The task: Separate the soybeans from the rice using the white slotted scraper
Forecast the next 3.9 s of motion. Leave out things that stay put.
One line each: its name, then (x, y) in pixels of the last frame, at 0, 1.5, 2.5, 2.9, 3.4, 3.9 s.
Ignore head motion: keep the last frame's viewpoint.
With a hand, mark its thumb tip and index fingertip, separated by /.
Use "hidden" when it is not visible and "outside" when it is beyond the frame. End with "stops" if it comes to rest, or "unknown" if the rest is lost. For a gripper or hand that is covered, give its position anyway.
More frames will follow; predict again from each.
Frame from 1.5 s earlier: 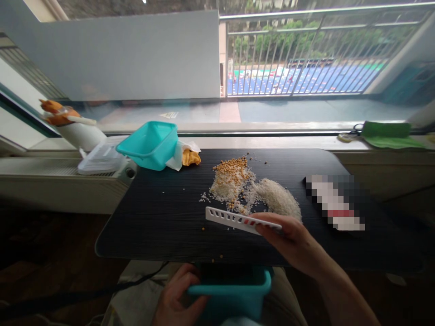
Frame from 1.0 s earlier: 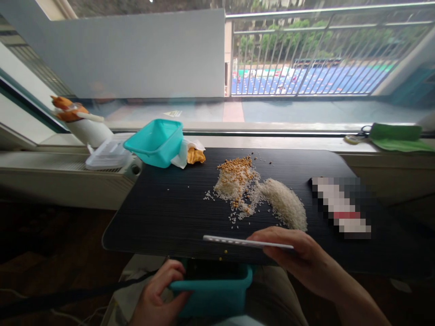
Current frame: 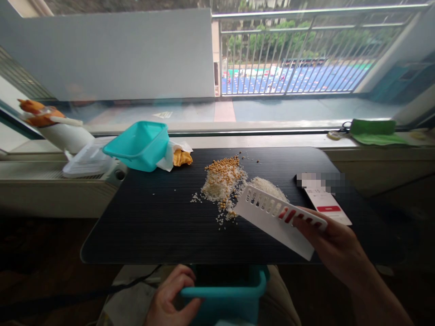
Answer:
white slotted scraper: (279, 218) (274, 226) (261, 245) (279, 211) (268, 202) (257, 206)
right hand: (293, 218)/(283, 213) (293, 219)/(283, 218) (281, 239)/(270, 235) (293, 208)/(287, 205) (281, 199)/(275, 195) (270, 201)/(263, 201)

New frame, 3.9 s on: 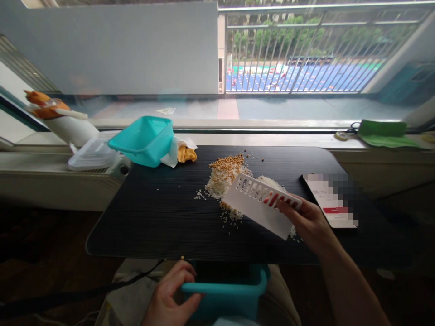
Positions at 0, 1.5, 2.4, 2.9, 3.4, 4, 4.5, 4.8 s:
white slotted scraper: (262, 205) (244, 259) (252, 209) (233, 233) (271, 228) (266, 258) (277, 219) (275, 214)
teal plastic tub: (225, 289) (220, 292) (215, 289) (214, 289) (220, 289) stops
left hand: (194, 289)/(193, 295) (195, 286)/(191, 296) (187, 289)/(184, 297) (187, 286)/(183, 297) (191, 286)/(188, 295) stops
right hand: (277, 201)/(269, 200) (260, 252)/(249, 253) (264, 211)/(255, 208) (249, 236)/(237, 236) (286, 233)/(276, 227) (288, 255)/(276, 247) (291, 217)/(284, 214) (288, 214)/(282, 211)

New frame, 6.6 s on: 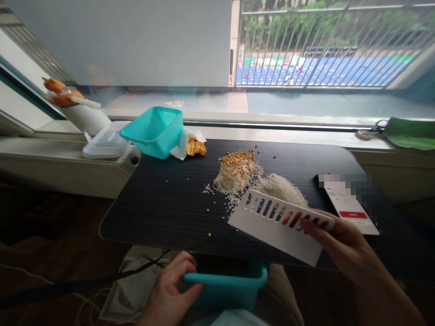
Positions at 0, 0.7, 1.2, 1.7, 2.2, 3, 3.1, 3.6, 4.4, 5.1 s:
white slotted scraper: (279, 225) (240, 217) (241, 231) (207, 237) (202, 247) (293, 245) (283, 251) (247, 229) (294, 202) (288, 226)
teal plastic tub: (226, 283) (199, 278) (196, 280) (178, 277) (161, 277) (236, 288) (236, 288) (231, 286) (233, 285) (236, 286)
left hand: (196, 277)/(196, 286) (172, 273)/(170, 281) (167, 273)/(165, 282) (150, 274)/(146, 285) (135, 280)/(128, 292) (205, 283)/(203, 293) (204, 283)/(202, 292) stops
right hand: (299, 219)/(292, 216) (254, 218)/(244, 214) (254, 230)/(244, 225) (219, 242)/(206, 241) (221, 253)/(204, 248) (314, 255)/(300, 245) (305, 262)/(290, 253) (263, 240)/(254, 227) (309, 210)/(301, 201) (307, 230)/(297, 223)

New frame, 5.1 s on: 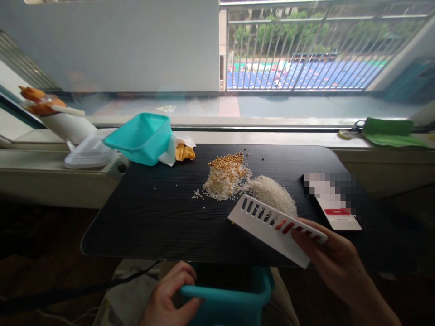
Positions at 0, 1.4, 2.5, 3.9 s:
white slotted scraper: (275, 228) (271, 198) (257, 208) (273, 201)
right hand: (292, 231)/(283, 224) (283, 196)/(277, 194) (271, 209)/(263, 206) (285, 201)/(279, 197)

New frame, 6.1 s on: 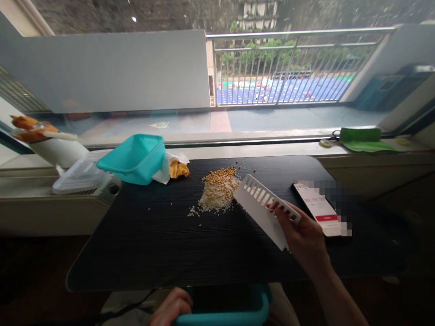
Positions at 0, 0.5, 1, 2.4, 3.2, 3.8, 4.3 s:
white slotted scraper: (266, 208) (254, 215) (262, 223) (296, 258) (265, 259) (249, 231) (246, 222)
right hand: (275, 209)/(270, 204) (265, 220)/(258, 214) (277, 230)/(270, 221) (320, 260)/(306, 254) (286, 263)/(275, 249) (261, 234)/(257, 225) (258, 229)/(253, 218)

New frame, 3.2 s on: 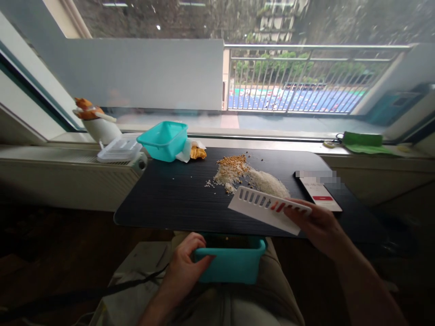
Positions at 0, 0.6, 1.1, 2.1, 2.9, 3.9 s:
white slotted scraper: (268, 209) (256, 193) (255, 187) (229, 203) (264, 186) (259, 190)
teal plastic tub: (229, 258) (231, 257) (237, 254) (216, 256) (227, 257) (228, 256)
left hand: (208, 250)/(206, 257) (211, 253)/(213, 257) (216, 252)/(219, 256) (194, 258)/(190, 264) (203, 257)/(201, 262) (204, 255)/(203, 261)
right hand: (285, 207)/(276, 204) (266, 192)/(263, 190) (264, 189)/(261, 186) (240, 204)/(231, 206) (273, 184)/(266, 185) (271, 190)/(265, 189)

